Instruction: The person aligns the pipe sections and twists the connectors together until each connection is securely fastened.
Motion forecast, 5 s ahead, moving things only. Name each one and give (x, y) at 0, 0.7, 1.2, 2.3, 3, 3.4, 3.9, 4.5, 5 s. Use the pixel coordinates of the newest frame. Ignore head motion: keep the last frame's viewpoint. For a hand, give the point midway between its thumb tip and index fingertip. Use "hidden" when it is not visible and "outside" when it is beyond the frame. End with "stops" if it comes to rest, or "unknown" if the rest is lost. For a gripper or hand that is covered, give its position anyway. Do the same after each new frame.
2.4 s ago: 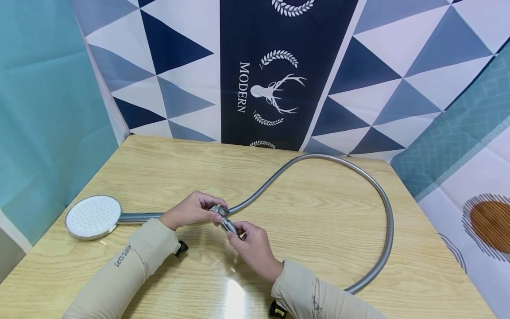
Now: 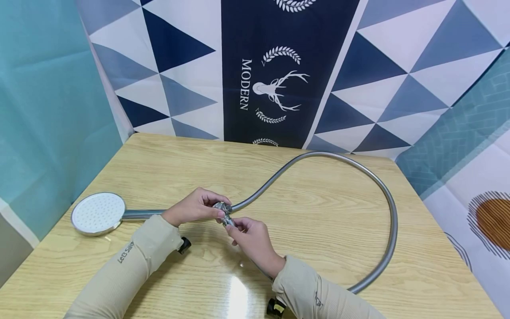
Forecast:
chrome angle valve: (222, 208) (222, 207) (221, 208) (224, 204) (227, 198) (239, 196) (240, 194) (239, 194) (234, 200)
grey shower hose: (376, 179) (377, 179) (376, 179) (375, 178) (385, 179) (393, 179) stops
round handheld shower head: (104, 214) (104, 214) (104, 214) (89, 244) (124, 186) (149, 165) (148, 165) (145, 215) (145, 215)
left hand: (237, 210) (236, 210) (235, 210) (207, 225) (201, 193) (215, 173) (215, 173) (245, 193) (243, 201)
right hand: (234, 225) (237, 229) (235, 230) (238, 226) (241, 220) (251, 219) (253, 216) (251, 214) (249, 218)

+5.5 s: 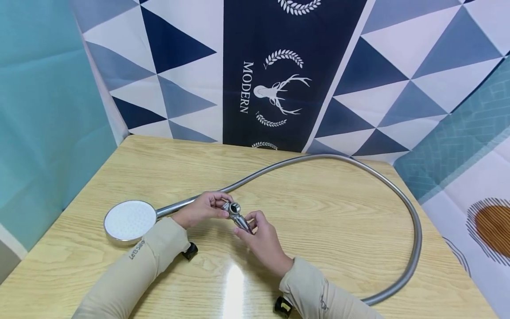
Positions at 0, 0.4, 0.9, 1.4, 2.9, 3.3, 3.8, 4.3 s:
left hand: (241, 210) (243, 210) (245, 209) (249, 208) stops

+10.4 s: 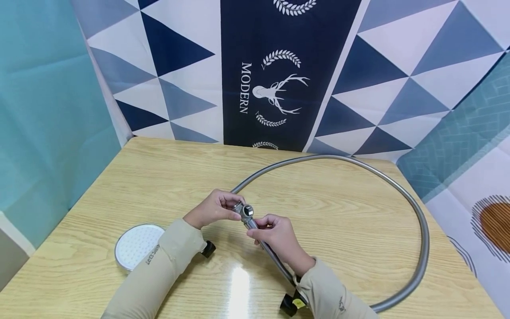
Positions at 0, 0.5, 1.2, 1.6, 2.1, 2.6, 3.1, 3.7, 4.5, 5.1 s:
right hand: (257, 229) (260, 228) (259, 224) (257, 224) (256, 222) stops

